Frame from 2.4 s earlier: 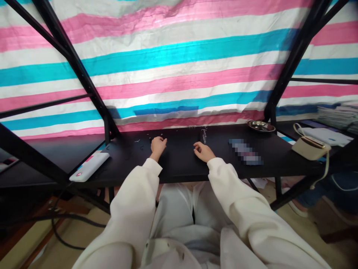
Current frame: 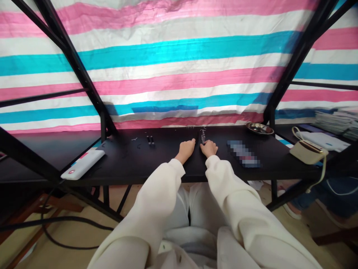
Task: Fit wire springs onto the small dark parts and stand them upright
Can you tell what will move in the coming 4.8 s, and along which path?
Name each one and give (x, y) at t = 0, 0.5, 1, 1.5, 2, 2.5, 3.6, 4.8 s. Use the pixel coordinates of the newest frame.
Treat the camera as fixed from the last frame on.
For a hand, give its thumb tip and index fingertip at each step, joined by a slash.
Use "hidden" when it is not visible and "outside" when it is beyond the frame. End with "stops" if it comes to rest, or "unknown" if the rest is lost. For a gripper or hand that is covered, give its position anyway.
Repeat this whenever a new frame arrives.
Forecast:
small dark part: (203, 142) (203, 142) (192, 143) (191, 145) (186, 146) (183, 145) (156, 140) (156, 140)
left hand: (195, 144)/(194, 142) (181, 144)/(180, 143) (184, 144)/(182, 143) (185, 145)/(184, 144) (187, 146)/(185, 147) (185, 145)/(183, 146) (158, 144)/(157, 145) (190, 149)/(191, 140)
right hand: (201, 144)/(204, 144) (203, 144)/(203, 144) (195, 146)/(195, 147) (193, 146)/(193, 147) (188, 147)/(189, 148) (187, 151)/(184, 145) (191, 150)/(186, 147) (202, 144)/(205, 142)

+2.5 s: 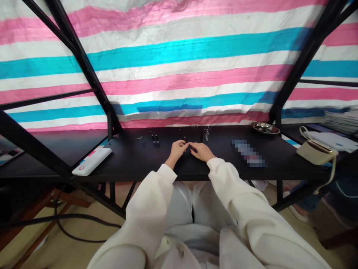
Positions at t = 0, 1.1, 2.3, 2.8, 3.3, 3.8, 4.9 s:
small dark part: (187, 143) (160, 138) stops
small dark part: hidden hidden hidden hidden (207, 138) (206, 138) (197, 141)
left hand: (189, 143)/(187, 144) (163, 143)/(161, 143) (194, 148)/(195, 139) (199, 138)/(198, 136) (186, 139)/(185, 139) (189, 141)/(188, 141) (190, 140)/(189, 139)
right hand: (192, 150)/(188, 143) (195, 148)/(190, 146) (206, 142)/(209, 141) (206, 141)/(209, 140) (206, 140)/(208, 139) (207, 140)/(208, 140) (198, 143)/(197, 143)

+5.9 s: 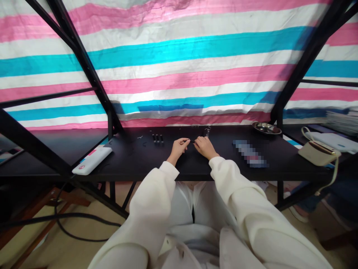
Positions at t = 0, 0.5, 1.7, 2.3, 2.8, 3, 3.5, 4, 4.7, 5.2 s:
small dark part: (195, 142) (191, 142) (166, 137) stops
small dark part: hidden hidden hidden hidden hidden (207, 136) (207, 136) (200, 135) (197, 136) (188, 142)
left hand: (190, 141)/(190, 140) (193, 143)/(191, 144) (168, 141)/(166, 142) (170, 143)/(167, 143) (175, 144)/(174, 146) (177, 144)/(176, 147) (178, 145)/(177, 148) (179, 146)/(178, 148) (183, 144)/(183, 140) (188, 146)/(188, 145)
right hand: (195, 143)/(195, 144) (193, 145)/(193, 145) (195, 146)/(193, 146) (200, 144)/(200, 145) (206, 140)/(208, 140) (206, 139)/(208, 138) (206, 138)/(207, 138) (200, 139)/(200, 139) (195, 139)/(195, 139) (189, 144)/(188, 144)

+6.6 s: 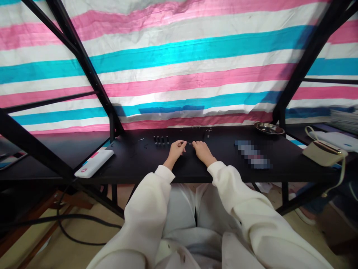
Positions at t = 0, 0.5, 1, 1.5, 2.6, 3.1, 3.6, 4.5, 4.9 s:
small dark part: (192, 143) (193, 144) (190, 145) (188, 145) (186, 144) (188, 144) (181, 143) (172, 139) (171, 139)
left hand: (187, 142)/(187, 144) (184, 141)/(184, 139) (186, 142)/(186, 144) (189, 144)/(187, 147) (184, 143)/(182, 146) (184, 139)/(183, 139) (185, 142)/(183, 144) (175, 141)/(173, 143) (174, 142)/(172, 143)
right hand: (195, 147)/(193, 146) (195, 146)/(194, 146) (192, 146)/(193, 147) (189, 148)/(192, 149) (189, 147)/(187, 146) (189, 144)/(188, 144) (186, 149)/(183, 143) (185, 152)/(182, 149) (185, 152)/(182, 149)

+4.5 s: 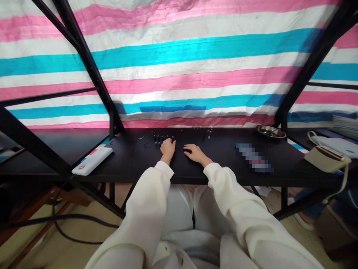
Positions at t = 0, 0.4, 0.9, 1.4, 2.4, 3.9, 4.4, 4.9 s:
small dark part: hidden hidden hidden hidden (210, 138) (198, 139) (189, 144) (193, 142)
left hand: (175, 141)/(173, 142) (174, 142)/(172, 143) (174, 143)/(172, 144) (183, 145)/(182, 149) (184, 145)/(183, 150) (187, 144)/(186, 141) (188, 145)/(186, 144) (186, 142)/(184, 141)
right hand: (185, 152)/(182, 149) (185, 152)/(183, 149) (187, 152)/(184, 149) (199, 147)/(200, 146) (207, 139)/(210, 137) (197, 139)/(196, 141) (191, 147)/(189, 148) (196, 146)/(193, 143)

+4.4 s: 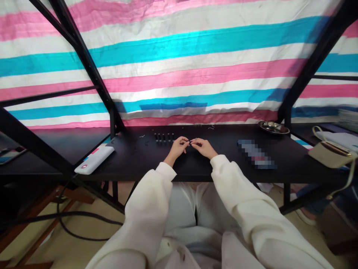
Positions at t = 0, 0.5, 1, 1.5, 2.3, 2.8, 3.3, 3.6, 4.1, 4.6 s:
small dark part: (191, 142) (194, 140) (194, 139) (195, 139) (195, 139) (196, 141) (195, 143) (193, 144) (190, 143) (183, 137)
left hand: (190, 143)/(188, 141) (187, 140)/(185, 139) (187, 139)/(185, 139) (187, 139)/(185, 139) (187, 139)/(185, 139) (189, 141)/(187, 141) (191, 142)/(189, 143) (191, 144)/(189, 144) (184, 136)/(184, 140) (160, 137)/(167, 139)
right hand: (192, 145)/(191, 145) (198, 144)/(194, 140) (197, 143)/(194, 140) (198, 143)/(194, 139) (198, 142)/(194, 139) (198, 143)/(194, 140) (195, 147)/(193, 138) (195, 148)/(192, 139) (192, 145)/(192, 144) (181, 140)/(181, 140)

